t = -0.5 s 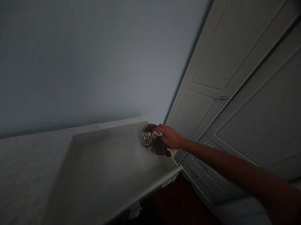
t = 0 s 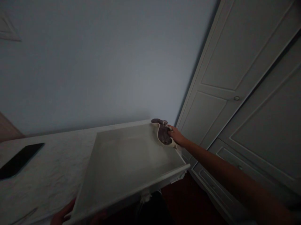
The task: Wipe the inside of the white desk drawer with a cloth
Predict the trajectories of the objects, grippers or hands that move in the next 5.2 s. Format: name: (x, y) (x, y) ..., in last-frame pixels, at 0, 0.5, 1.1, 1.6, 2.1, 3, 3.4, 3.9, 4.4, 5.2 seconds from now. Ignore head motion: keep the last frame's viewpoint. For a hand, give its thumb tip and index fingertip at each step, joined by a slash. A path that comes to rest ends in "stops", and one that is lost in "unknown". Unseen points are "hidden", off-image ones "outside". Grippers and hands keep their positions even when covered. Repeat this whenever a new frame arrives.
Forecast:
brown and cream patterned cloth: (165, 133) (191, 163) (115, 159) (132, 155) (128, 152) (115, 154) (107, 155) (120, 165) (111, 158) (117, 158)
right hand: (169, 135)/(165, 132) (195, 157)/(190, 151) (130, 171)/(135, 158) (136, 207)/(149, 182) (133, 204)/(148, 183) (134, 205)/(148, 181) (136, 206)/(150, 182) stops

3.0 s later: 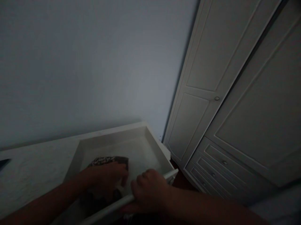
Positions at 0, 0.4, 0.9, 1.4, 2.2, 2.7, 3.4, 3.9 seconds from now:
brown and cream patterned cloth: (101, 163) (91, 166) (106, 175) (95, 169) (102, 168) (102, 154) (133, 169) (94, 176)
right hand: (119, 219)/(136, 189) (121, 220)/(138, 189) (121, 220)/(139, 189) (121, 220)/(138, 189) (123, 220)/(140, 189) (122, 222)/(139, 189) (122, 219)/(138, 188) (125, 215)/(139, 188)

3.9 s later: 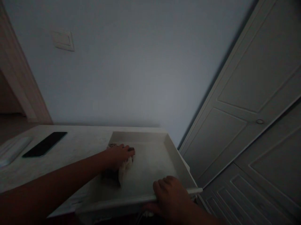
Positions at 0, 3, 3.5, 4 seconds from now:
brown and cream patterned cloth: (118, 166) (119, 165) (121, 156) (117, 188)
left hand: (117, 167)/(134, 155) (123, 169)/(131, 155) (124, 155)/(132, 147) (111, 188)/(125, 180)
right hand: (142, 214)/(156, 193) (138, 223)/(155, 195) (138, 221)/(155, 196) (139, 223)/(156, 196)

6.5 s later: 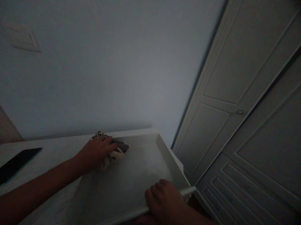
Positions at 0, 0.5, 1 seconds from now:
brown and cream patterned cloth: (108, 151) (108, 132) (146, 132)
white desk drawer: (131, 178) (130, 173) (133, 171)
left hand: (99, 152)/(114, 146) (107, 135)/(111, 132) (151, 134)/(150, 132)
right hand: outside/(150, 200) (135, 205)/(148, 198) (137, 202)/(146, 199)

